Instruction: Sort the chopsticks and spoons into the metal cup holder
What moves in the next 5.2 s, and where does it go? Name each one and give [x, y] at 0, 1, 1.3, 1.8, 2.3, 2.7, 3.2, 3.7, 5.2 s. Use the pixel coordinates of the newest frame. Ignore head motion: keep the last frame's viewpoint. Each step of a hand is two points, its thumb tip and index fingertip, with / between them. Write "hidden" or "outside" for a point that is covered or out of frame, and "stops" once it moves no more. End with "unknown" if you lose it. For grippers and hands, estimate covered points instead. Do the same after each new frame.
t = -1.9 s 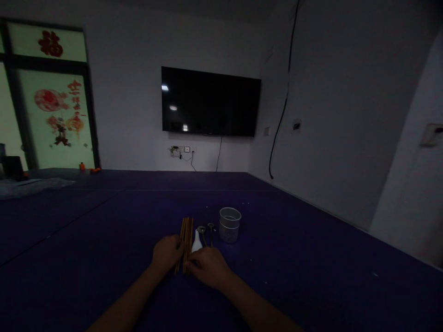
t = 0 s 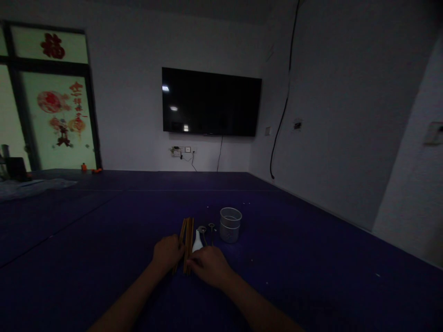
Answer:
small bunch of light wooden chopsticks: [179, 243] [177, 246] [177, 248] [176, 248] [177, 246] [177, 242] [192, 220] [212, 235] [244, 210]
left hand: [181, 245]/[176, 248] [180, 249]/[175, 248] [181, 247]/[175, 248] [180, 246]/[176, 250] [180, 245]/[176, 249] [179, 243]/[176, 247] [186, 235]/[186, 238] [197, 245]/[198, 245] [192, 243]/[190, 246]
right hand: [189, 263]/[191, 267] [189, 263]/[191, 266] [189, 263]/[191, 266] [189, 264]/[190, 266] [190, 264]/[190, 266] [191, 262]/[193, 267] [192, 248]/[191, 239] [200, 240]/[195, 242] [237, 214]/[234, 214]

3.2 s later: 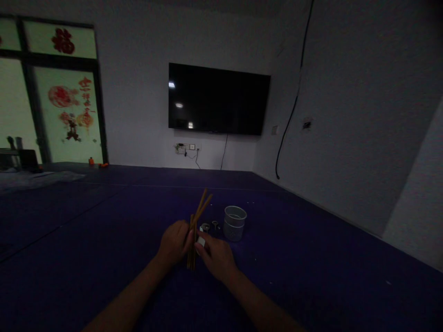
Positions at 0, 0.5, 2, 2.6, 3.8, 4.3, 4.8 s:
small bunch of light wooden chopsticks: [196, 217] [216, 232] [249, 209] stops
left hand: [190, 231]/[189, 234] [201, 242]/[202, 242] [196, 239]/[194, 242] [196, 240]/[194, 243] [189, 238]/[187, 244] [187, 240]/[186, 245] [191, 237]/[185, 246]
right hand: [196, 245]/[195, 235] [204, 237]/[198, 238] [241, 213]/[238, 213] [246, 211]/[253, 206] [195, 253]/[199, 261] stops

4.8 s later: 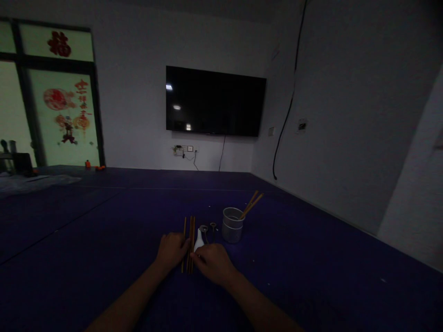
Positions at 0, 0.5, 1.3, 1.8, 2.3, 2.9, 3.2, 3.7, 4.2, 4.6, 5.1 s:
right hand: [192, 256]/[196, 264] [192, 256]/[196, 263] [191, 259]/[196, 264] [191, 260]/[196, 266] [191, 260]/[195, 264] [191, 260]/[195, 265] [190, 263]/[193, 264] [188, 266]/[188, 262] stops

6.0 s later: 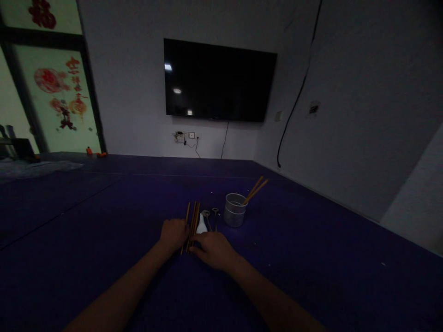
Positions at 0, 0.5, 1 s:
single light wooden chopstick: [186, 227] [189, 208] [217, 215]
left hand: [188, 227]/[183, 232] [189, 215]/[187, 219] [204, 229]/[205, 226]
right hand: [191, 250]/[189, 243] [195, 234]/[191, 232] [210, 217]/[202, 221]

